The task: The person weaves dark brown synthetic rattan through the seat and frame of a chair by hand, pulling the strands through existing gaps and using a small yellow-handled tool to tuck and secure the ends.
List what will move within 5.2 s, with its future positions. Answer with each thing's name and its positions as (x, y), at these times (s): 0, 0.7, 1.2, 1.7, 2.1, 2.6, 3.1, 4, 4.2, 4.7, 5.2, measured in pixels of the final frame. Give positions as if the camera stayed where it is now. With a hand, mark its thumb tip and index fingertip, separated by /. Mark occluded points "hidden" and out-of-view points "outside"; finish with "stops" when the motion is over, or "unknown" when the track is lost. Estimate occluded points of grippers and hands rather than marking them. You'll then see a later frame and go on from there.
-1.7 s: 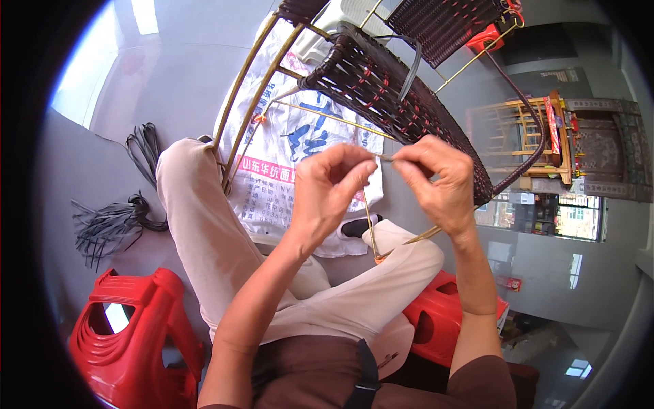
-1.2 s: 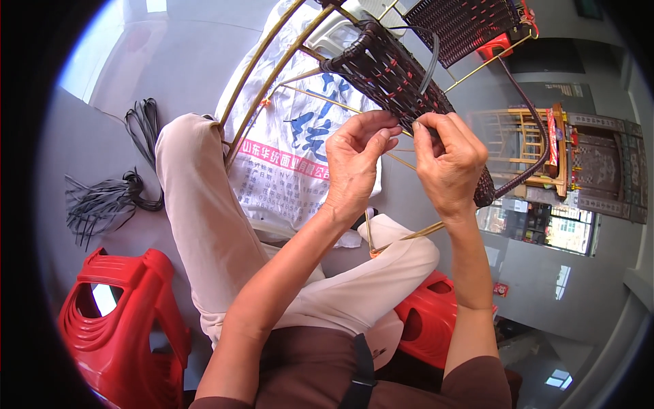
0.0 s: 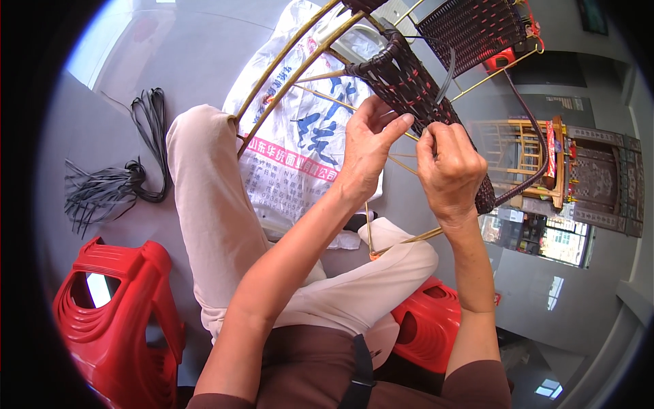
yellow and black screwdriver: hidden (497, 337) (497, 337) (497, 337) (504, 321) (512, 301) (518, 214) (534, 166) (525, 162) (501, 164) (500, 153)
dark synthetic rattan strand: (449, 75) (404, 47) (374, 32) (369, 40) (403, 55) (449, 83) (445, 75) stops
left hand: (407, 117)/(393, 98) (346, 131)/(371, 111) (295, 99)/(302, 96) (303, 99)/(305, 99) (336, 114)/(332, 103) (428, 97)/(421, 97) (430, 73)/(430, 69) (435, 75)/(435, 65) stops
right hand: (431, 134)/(435, 141) (376, 150)/(382, 150) (438, 246)/(448, 239) (443, 356)/(446, 357) (467, 332)/(467, 337) (511, 312)/(511, 304) (507, 219)/(505, 208) (494, 164)/(506, 154) (488, 163)/(501, 152) (461, 171)/(484, 162) (466, 150)/(485, 138)

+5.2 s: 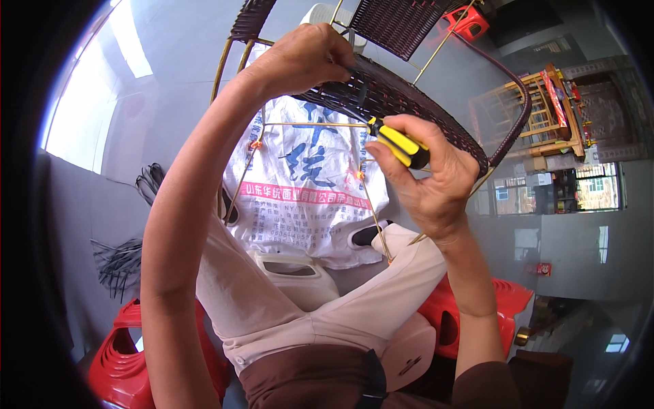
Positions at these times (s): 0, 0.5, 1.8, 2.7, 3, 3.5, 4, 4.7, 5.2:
yellow and black screwdriver: (382, 131) (415, 111) (415, 125) (417, 122) (416, 122) (415, 122) (403, 136) (364, 160) (350, 163)
dark synthetic rattan strand: (358, 72) (349, 66) (339, 78) (341, 85) (342, 85) (355, 64) (344, 72) (341, 128) (330, 134)
left hand: (347, 75)/(343, 67) (341, 89)/(342, 83) (324, 101)/(325, 96) (324, 100)/(326, 97) (328, 100)/(330, 95) (337, 56)/(338, 50) (345, 73)/(330, 84) (358, 110)/(319, 120) (336, 104)/(313, 108)
right hand: (376, 140)/(397, 118) (417, 117)/(415, 111) (410, 139)/(412, 118) (415, 130)/(412, 113) (416, 129)/(412, 112) (413, 130)/(411, 114) (389, 158)/(404, 132) (351, 192)/(374, 163) (355, 187)/(363, 165)

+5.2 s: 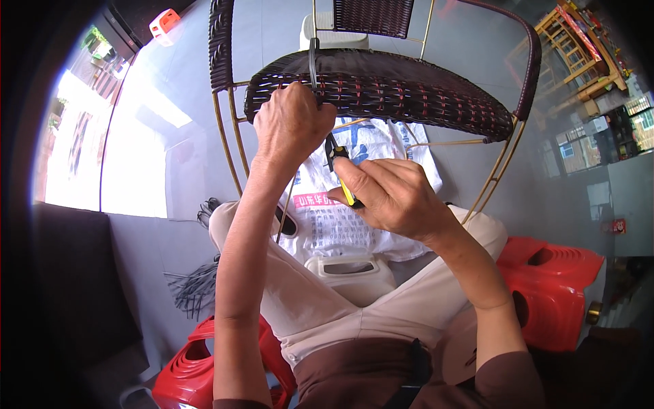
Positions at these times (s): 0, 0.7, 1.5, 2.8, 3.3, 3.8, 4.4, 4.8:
yellow and black screwdriver: (339, 162) (362, 135) (371, 129) (367, 85) (364, 87) hidden hidden hidden
dark synthetic rattan strand: (329, 138) (319, 133) (323, 151) (326, 101) (325, 102) (326, 103) hidden hidden
left hand: (322, 110)/(305, 120) (316, 140)/(319, 140) (323, 150)/(323, 150) (310, 100)/(308, 101) (308, 101)/(310, 98) (309, 102)/(312, 101) (309, 104)/(313, 100) (312, 98)/(315, 96)
right hand: (349, 183)/(343, 162) (360, 164)/(368, 129) (370, 149)/(380, 121) (381, 70)/(378, 70) (382, 68)/(376, 68) unknown

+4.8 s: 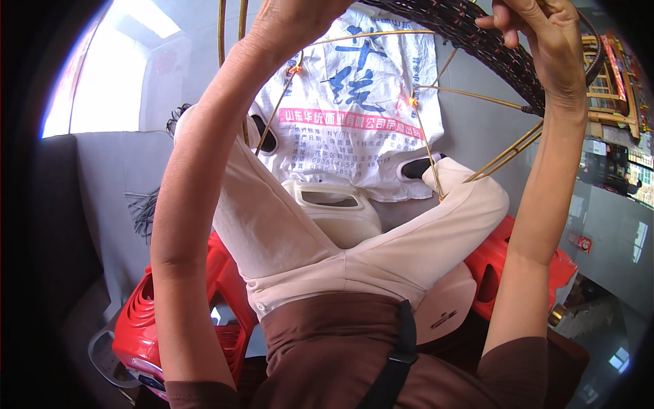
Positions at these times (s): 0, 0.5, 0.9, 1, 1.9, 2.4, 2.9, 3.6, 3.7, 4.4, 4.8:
yellow and black screwdriver: hidden hidden hidden hidden hidden (524, 3) outside stops
dark synthetic rattan strand: hidden hidden hidden hidden hidden hidden outside outside outside outside (373, 21)
left hand: outside outside outside outside outside (353, 16)/(346, 4) outside (376, 2)/(366, 0) (374, 0)/outside (374, 3)/(367, 5) (371, 49)/(364, 54)

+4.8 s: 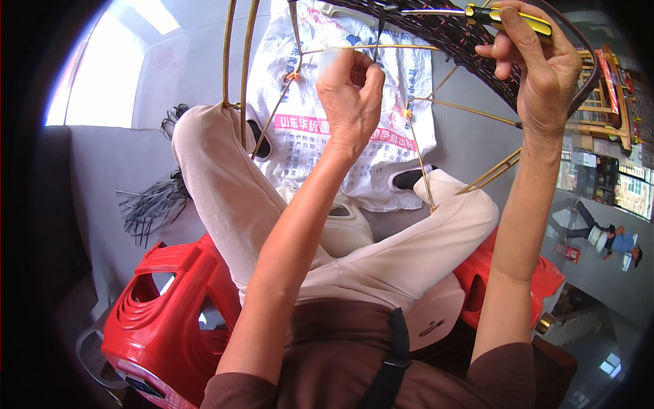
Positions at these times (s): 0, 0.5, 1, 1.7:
yellow and black screwdriver: (478, 14) (479, 15) (479, 16) (548, 73)
dark synthetic rattan strand: (379, 36) (379, 22) (378, 24) (375, 44)
left hand: (375, 63)/(368, 67) (368, 21)/(389, 28) (373, 35)/(378, 36) (342, 75)/(367, 53)
right hand: (511, 9)/(500, 10) (510, 9)/(500, 11) (504, 12)/(497, 14) (581, 81)/(572, 69)

